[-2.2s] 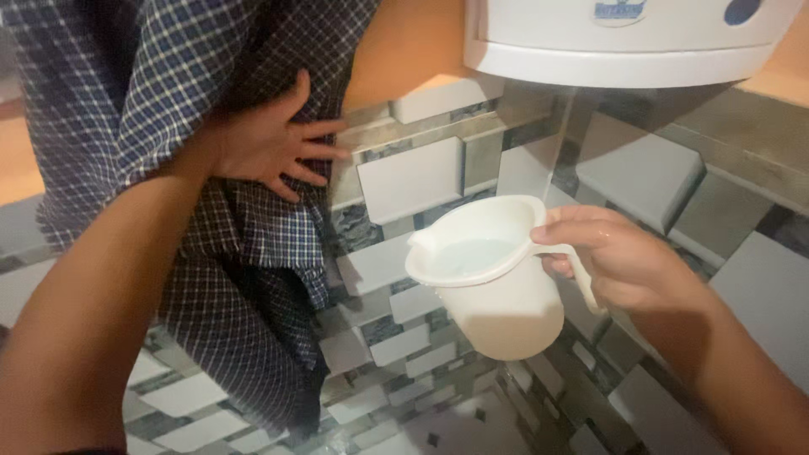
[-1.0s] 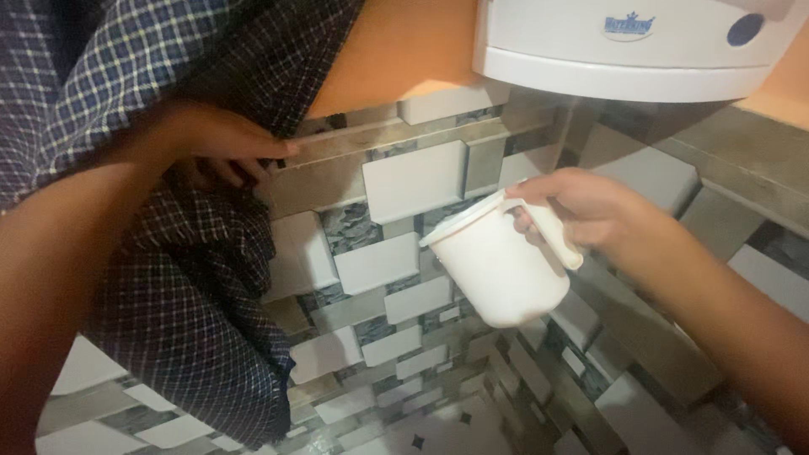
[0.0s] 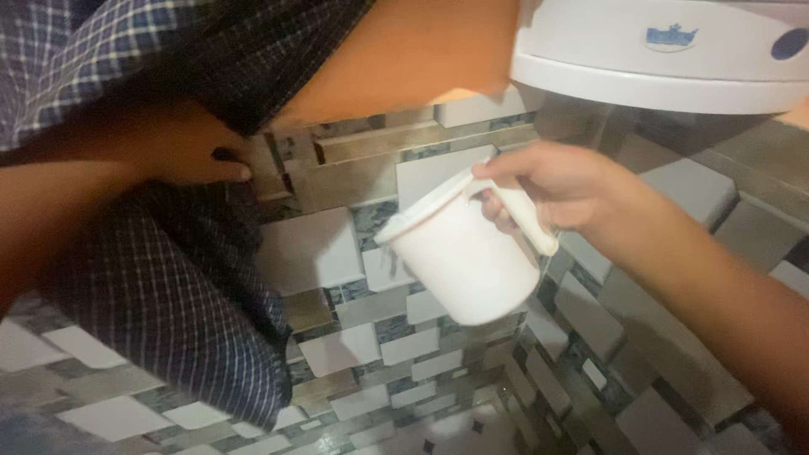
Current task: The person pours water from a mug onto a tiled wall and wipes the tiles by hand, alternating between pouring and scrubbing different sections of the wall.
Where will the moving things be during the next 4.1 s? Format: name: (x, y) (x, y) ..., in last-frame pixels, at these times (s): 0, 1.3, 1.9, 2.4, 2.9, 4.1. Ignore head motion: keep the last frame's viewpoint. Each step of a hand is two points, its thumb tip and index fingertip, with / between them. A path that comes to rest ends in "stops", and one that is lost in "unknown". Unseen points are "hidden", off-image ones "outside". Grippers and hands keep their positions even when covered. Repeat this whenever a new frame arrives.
white plastic mug: (463, 246) (441, 288) (558, 319) (553, 248) (590, 301) outside
dark blue plaid shirt: (152, 196) (146, 207) (317, 194) stops
left hand: (244, 168)/(238, 152) (226, 194)/(245, 179) (387, 174)/(383, 175) (449, 184)/(439, 202) (481, 259)/(475, 264) (598, 376)/(592, 402)
right hand: (482, 170)/(474, 183) (486, 239)/(476, 246) (580, 281)/(573, 276) (586, 209)/(573, 216) (627, 285)/(615, 289) outside

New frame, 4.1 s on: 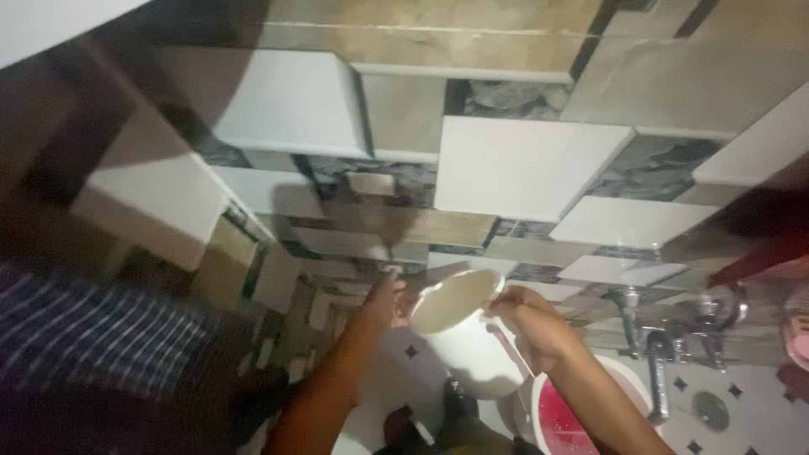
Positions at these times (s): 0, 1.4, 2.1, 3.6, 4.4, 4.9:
white plastic mug: (469, 331) (556, 325) (557, 334) (512, 350) (468, 336) (426, 327)
left hand: (393, 265)/(405, 280) (485, 284)/(494, 292) (486, 287)/(503, 301) (430, 309)/(425, 307) (347, 269)/(365, 264) (377, 282)/(391, 286)
right hand: (488, 308)/(485, 298) (568, 329)/(573, 323) (576, 351)/(581, 349) (514, 353)/(517, 358) (476, 345)/(480, 344) (443, 329)/(444, 331)

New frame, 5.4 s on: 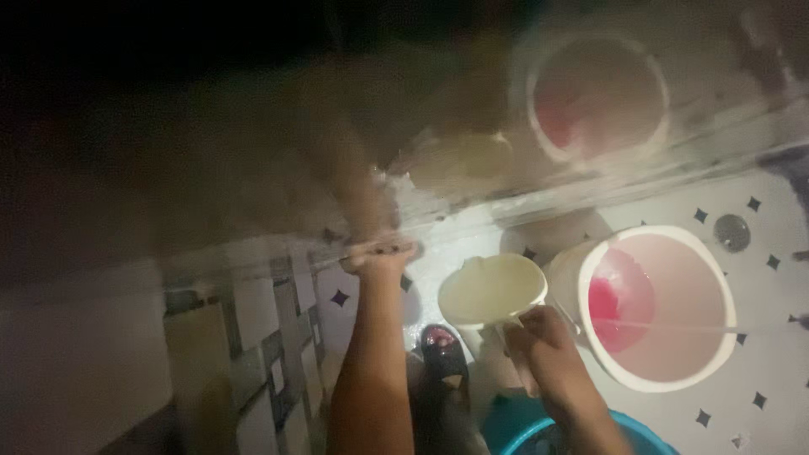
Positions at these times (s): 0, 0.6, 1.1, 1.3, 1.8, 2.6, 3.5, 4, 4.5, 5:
white plastic mug: (493, 310) (406, 317) (463, 311) (437, 299) (501, 307) (545, 308) (634, 329) (624, 297) (610, 305) (589, 311)
left hand: (345, 245)/(377, 231) (307, 263)/(337, 249) (338, 260)/(363, 252) (360, 247)/(388, 246) (413, 244)/(418, 245) (419, 233)/(443, 242) (451, 240)/(490, 243) (489, 246)/(520, 257) (539, 249)/(571, 267) (567, 255)/(573, 274)
right hand: (510, 327)/(510, 322) (430, 337)/(439, 329) (459, 335)/(472, 323) (448, 331)/(456, 321) (514, 328)/(509, 315) (559, 303)/(558, 303) (647, 352)/(662, 365) (633, 325)/(643, 337) (615, 328)/(620, 338) (587, 318)/(602, 326)

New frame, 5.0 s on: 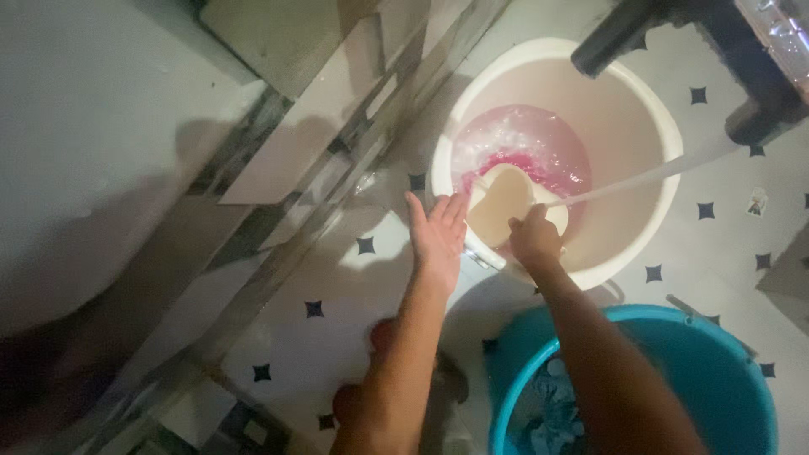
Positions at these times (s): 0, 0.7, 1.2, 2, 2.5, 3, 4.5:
white plastic mug: (511, 207) (506, 207) (504, 193) (545, 289) (458, 388) (206, 423) outside
left hand: (404, 197)/(447, 197) (413, 199)/(446, 198) (423, 205)/(453, 208) (387, 293)/(433, 279) (332, 293)/(348, 283) (191, 297)/(208, 270) (127, 397)/(138, 378)
right hand: (512, 219)/(535, 214) (502, 217)/(527, 210) (522, 219)/(519, 223) (589, 343)/(584, 307) (532, 432)/(532, 404) outside/(338, 444) outside

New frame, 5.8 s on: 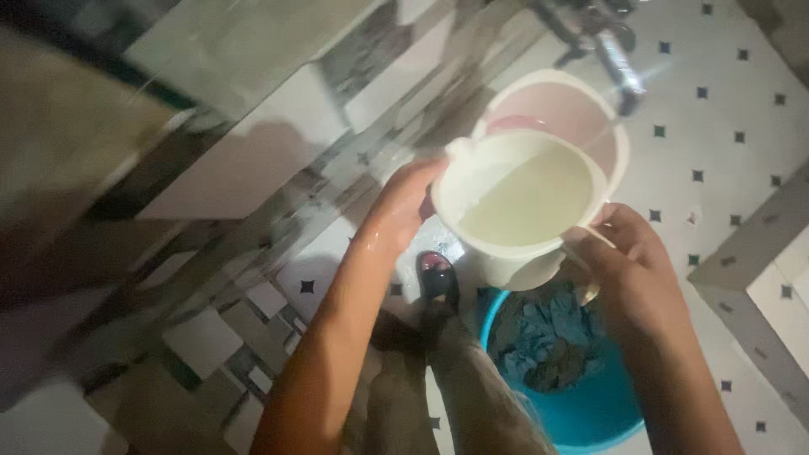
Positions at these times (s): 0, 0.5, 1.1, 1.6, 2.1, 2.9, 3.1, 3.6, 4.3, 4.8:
white plastic mug: (520, 202) (744, 215) (703, 60) (774, 99) (787, 79) outside outside outside outside outside
left hand: (443, 158)/(456, 156) (538, 47)/(512, 62) (505, 52)/(515, 76) (510, 77)/(552, 85) (585, 67)/(604, 93) outside outside outside (590, 10)/(563, 2) (653, 11)/outside
right hand: (576, 229)/(577, 219) (803, 263)/(801, 250) (765, 62)/(754, 75) outside outside outside outside outside outside outside

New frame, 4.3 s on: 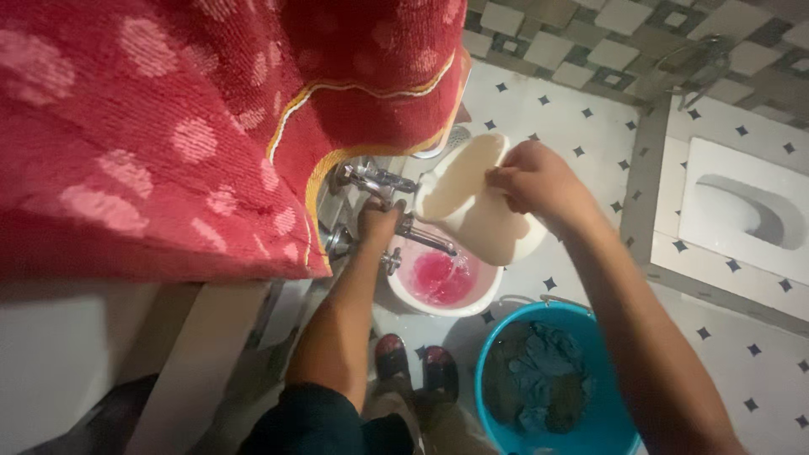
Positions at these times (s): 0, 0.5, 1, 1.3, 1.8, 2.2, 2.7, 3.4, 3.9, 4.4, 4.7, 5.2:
white plastic mug: (478, 197) (473, 192) (552, 125) (529, 55) (510, 21) (509, 1) outside (491, 4) (493, 14) (501, 18) outside outside
left hand: (402, 205)/(386, 203) (423, 220)/(402, 210) (446, 131)/(432, 97) (445, 128)/(425, 88) (444, 100)/(423, 61) (429, 87)/(423, 44) (446, 74)/(413, 30) (450, 105)/(429, 63) (448, 97)/(419, 59) (442, 125)/(419, 79) (434, 100)/(421, 61) (452, 98)/(428, 60)
right hand: (487, 173)/(491, 183) (501, 176)/(505, 187) (576, 102)/(585, 105) (537, 43)/(560, 33) (495, 19)/(521, 1) (494, 3)/outside outside (477, 7)/outside (482, 30)/(500, 13) (491, 30)/(509, 14) (496, 12)/(516, 4) (502, 21)/(521, 15)

